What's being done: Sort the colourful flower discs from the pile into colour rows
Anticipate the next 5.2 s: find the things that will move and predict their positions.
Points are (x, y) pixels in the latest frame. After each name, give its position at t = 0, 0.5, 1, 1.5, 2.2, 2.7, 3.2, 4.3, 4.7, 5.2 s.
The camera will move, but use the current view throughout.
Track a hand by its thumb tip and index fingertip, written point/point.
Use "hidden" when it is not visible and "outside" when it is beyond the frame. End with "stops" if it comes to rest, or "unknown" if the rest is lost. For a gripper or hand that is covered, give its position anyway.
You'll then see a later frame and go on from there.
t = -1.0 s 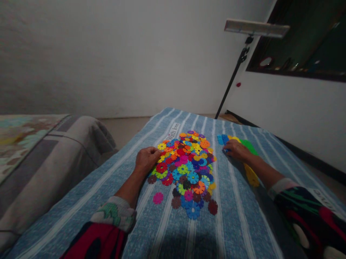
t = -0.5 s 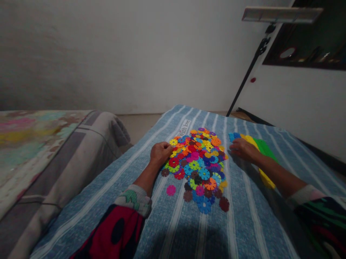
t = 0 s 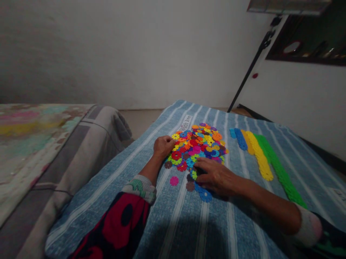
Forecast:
blue flower disc: (206, 196) (206, 196) (206, 196) (204, 177) (243, 143) (241, 143) (240, 143) hidden (241, 145) (241, 145)
yellow flower disc: (227, 152) (227, 152) (227, 152) (227, 152) (227, 152) (227, 152) (227, 152) (229, 143) (252, 147) (252, 147)
right hand: (200, 183)/(199, 184) (204, 207)/(199, 191) (203, 199)/(204, 197) (197, 180)/(198, 181) (241, 140)/(242, 145) unknown

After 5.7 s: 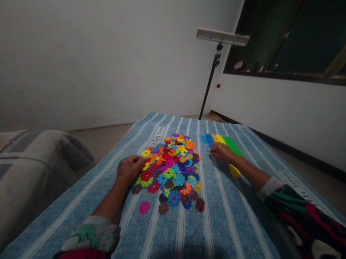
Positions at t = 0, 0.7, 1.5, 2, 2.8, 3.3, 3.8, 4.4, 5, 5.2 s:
yellow flower disc: hidden hidden (189, 157) (188, 157) (203, 149) (223, 154) (223, 155) stops
right hand: (210, 155)/(209, 157) (201, 160)/(202, 159) (193, 157)/(195, 158) (189, 160)/(191, 159) (205, 150)/(205, 150) (224, 154)/(223, 154) (225, 155)/(222, 153) (225, 156)/(222, 154) (216, 155)/(214, 155) (204, 159)/(202, 158)

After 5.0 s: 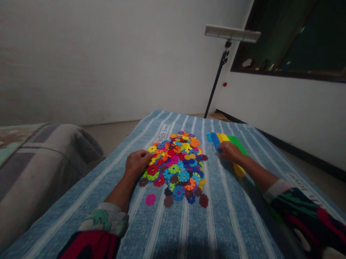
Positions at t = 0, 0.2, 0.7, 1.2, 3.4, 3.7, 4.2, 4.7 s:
right hand: (220, 154)/(218, 153) (208, 156)/(206, 156) (194, 167)/(196, 168) (181, 191)/(179, 185) (201, 156)/(201, 158) (190, 169)/(192, 169) (194, 167)/(195, 166) (201, 163)/(199, 164)

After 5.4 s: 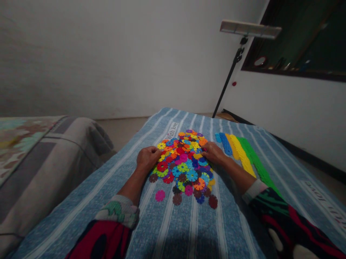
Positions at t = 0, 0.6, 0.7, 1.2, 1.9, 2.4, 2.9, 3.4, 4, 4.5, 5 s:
blue flower disc: (202, 150) (210, 146) (217, 143) (230, 151) hidden hidden hidden hidden hidden hidden hidden
right hand: (203, 153)/(202, 154) (212, 145)/(211, 147) (220, 143)/(218, 144) (232, 149)/(230, 150) (226, 148)/(223, 148) (209, 152)/(207, 155) (201, 158)/(201, 161) (196, 165)/(193, 162) (183, 174)/(184, 170) (189, 178)/(189, 175) (178, 179)/(176, 177)

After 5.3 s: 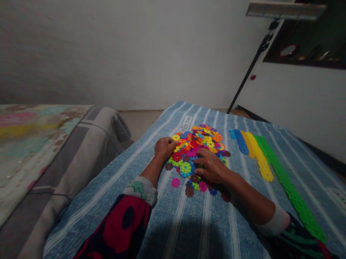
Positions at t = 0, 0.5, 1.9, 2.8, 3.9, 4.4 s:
blue flower disc: hidden (190, 176) (245, 149) (245, 152) stops
right hand: (193, 171)/(194, 167) (187, 178)/(189, 170) (247, 146)/(245, 148) (224, 158)/(222, 160) (200, 160)/(200, 161) (191, 165)/(193, 161)

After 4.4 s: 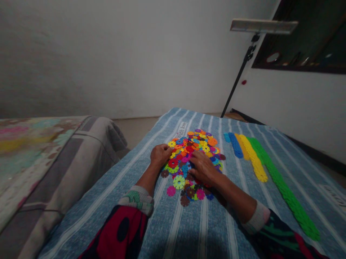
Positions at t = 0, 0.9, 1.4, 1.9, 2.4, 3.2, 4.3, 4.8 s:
blue flower disc: (191, 167) (240, 152) (240, 154) (240, 155) (239, 157) (239, 157) (239, 157) hidden
small flower disc: hidden hidden hidden hidden hidden hidden (179, 150) (212, 142)
right hand: (188, 171)/(190, 167) (239, 147)/(237, 149) (240, 150)/(238, 151) unknown

